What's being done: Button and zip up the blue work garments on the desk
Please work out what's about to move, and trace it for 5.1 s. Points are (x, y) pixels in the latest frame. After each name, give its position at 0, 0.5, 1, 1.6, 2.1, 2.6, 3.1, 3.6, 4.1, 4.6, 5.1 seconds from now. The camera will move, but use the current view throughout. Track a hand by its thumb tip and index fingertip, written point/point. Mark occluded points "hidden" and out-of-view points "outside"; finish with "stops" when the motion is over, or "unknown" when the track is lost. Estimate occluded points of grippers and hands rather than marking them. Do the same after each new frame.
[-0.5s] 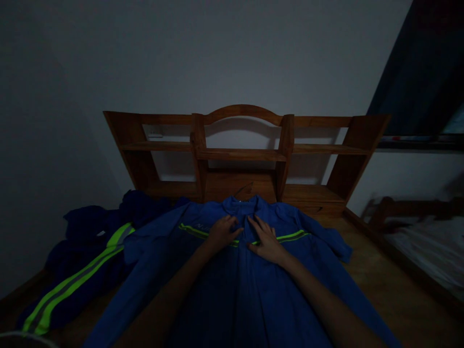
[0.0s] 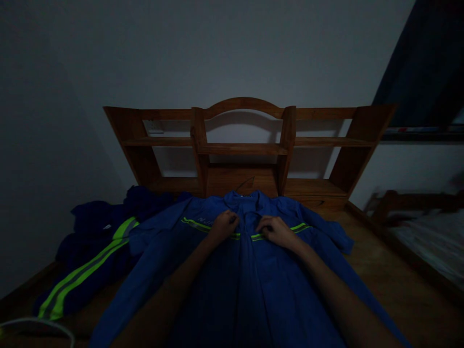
left hand: (239, 218)/(241, 218) (244, 234)/(243, 228) (247, 229)/(242, 225) (243, 233)/(243, 232) (244, 233)/(245, 231) unknown
right hand: (266, 230)/(255, 231) (264, 235)/(257, 237) (264, 236)/(257, 238) (252, 231)/(248, 230) (253, 230)/(249, 230) (252, 235)/(250, 231) (251, 237)/(249, 233) (251, 235)/(251, 232) stops

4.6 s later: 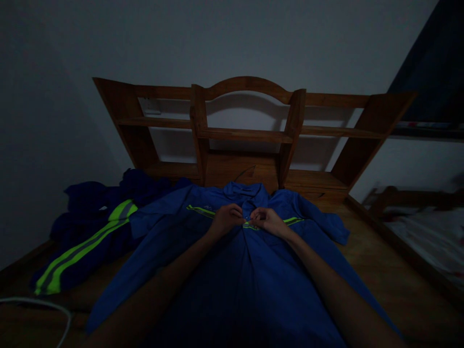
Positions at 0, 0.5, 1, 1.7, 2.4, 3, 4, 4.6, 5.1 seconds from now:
blue short-sleeved work shirt: (246, 259) (246, 260) (246, 260) (242, 266) (252, 241) (258, 235) (256, 241) stops
left hand: (246, 222)/(242, 215) (245, 222)/(242, 222) (245, 221)/(243, 221) (198, 197)/(195, 194) (217, 198)/(221, 187) (255, 227)/(259, 223) (247, 224)/(245, 217) (250, 223)/(247, 219) (254, 226)/(250, 224)
right hand: (249, 223)/(251, 219) (251, 220)/(251, 220) (259, 213)/(258, 209) (305, 197)/(304, 199) (299, 202)/(294, 184) (271, 227)/(262, 231) (259, 229)/(253, 226) (258, 219)/(253, 214) (257, 221)/(253, 220)

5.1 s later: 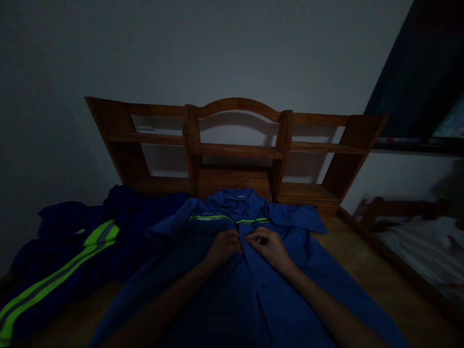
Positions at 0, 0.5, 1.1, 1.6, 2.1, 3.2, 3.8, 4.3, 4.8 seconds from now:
left hand: (247, 246)/(243, 243) (243, 233)/(244, 241) (244, 244)/(239, 238) stops

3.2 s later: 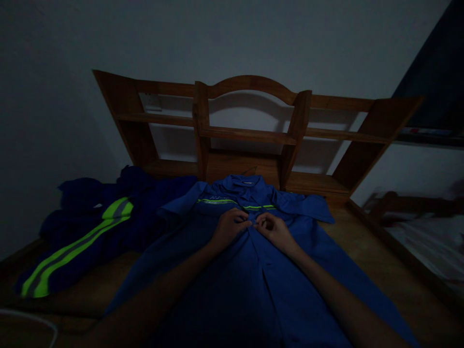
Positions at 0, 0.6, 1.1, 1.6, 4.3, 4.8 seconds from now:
blue short-sleeved work shirt: (256, 249) (256, 251) (256, 251) (256, 251) (258, 260) (258, 262)

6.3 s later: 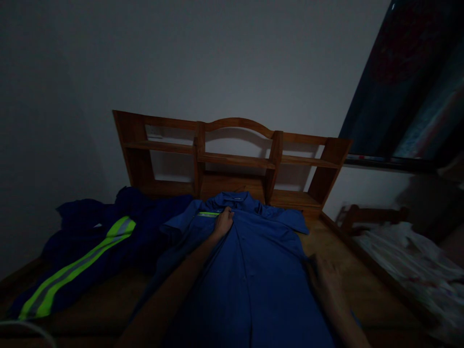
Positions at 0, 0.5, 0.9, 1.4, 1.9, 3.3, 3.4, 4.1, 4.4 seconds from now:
blue short-sleeved work shirt: (244, 261) (245, 264) (243, 254) (245, 258) (247, 259) (249, 249) stops
left hand: (234, 213)/(234, 212) (242, 232)/(237, 234) (249, 247)/(243, 250) (247, 242)/(243, 248) (248, 238)/(244, 242) (249, 245)/(248, 244) (249, 246)/(248, 244) (251, 247)/(246, 245) (250, 239)/(245, 244)
right hand: (308, 264)/(309, 264) (267, 233)/(266, 231) (255, 240)/(253, 245) (255, 249)/(249, 251) (253, 252)/(248, 250) (253, 243)/(253, 242) (253, 244)/(253, 242) (252, 246)/(251, 244) (253, 249)/(251, 246)

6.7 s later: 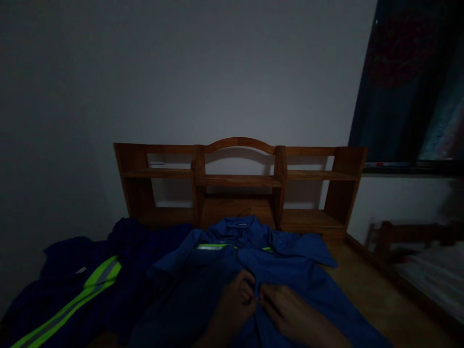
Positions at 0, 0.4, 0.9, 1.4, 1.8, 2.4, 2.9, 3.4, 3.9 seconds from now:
blue short-sleeved work shirt: (255, 298) (256, 301) (256, 308) (255, 313) (256, 316) (251, 331) (247, 317) (244, 307) (246, 313)
left hand: (255, 300)/(256, 286) (261, 289)/(257, 304) (264, 295)/(256, 302) (263, 302)/(257, 303) (262, 298)/(259, 298) (243, 268)/(243, 270) (247, 275)/(246, 263) (245, 289)/(245, 288) (238, 309)/(243, 301)
right hand: (268, 303)/(265, 309) (268, 292)/(266, 300) (265, 289)/(265, 296) (264, 289)/(265, 297) (262, 289)/(264, 296) (293, 298)/(291, 268) (296, 251)/(290, 243) (264, 291)/(253, 292) (265, 294)/(260, 297)

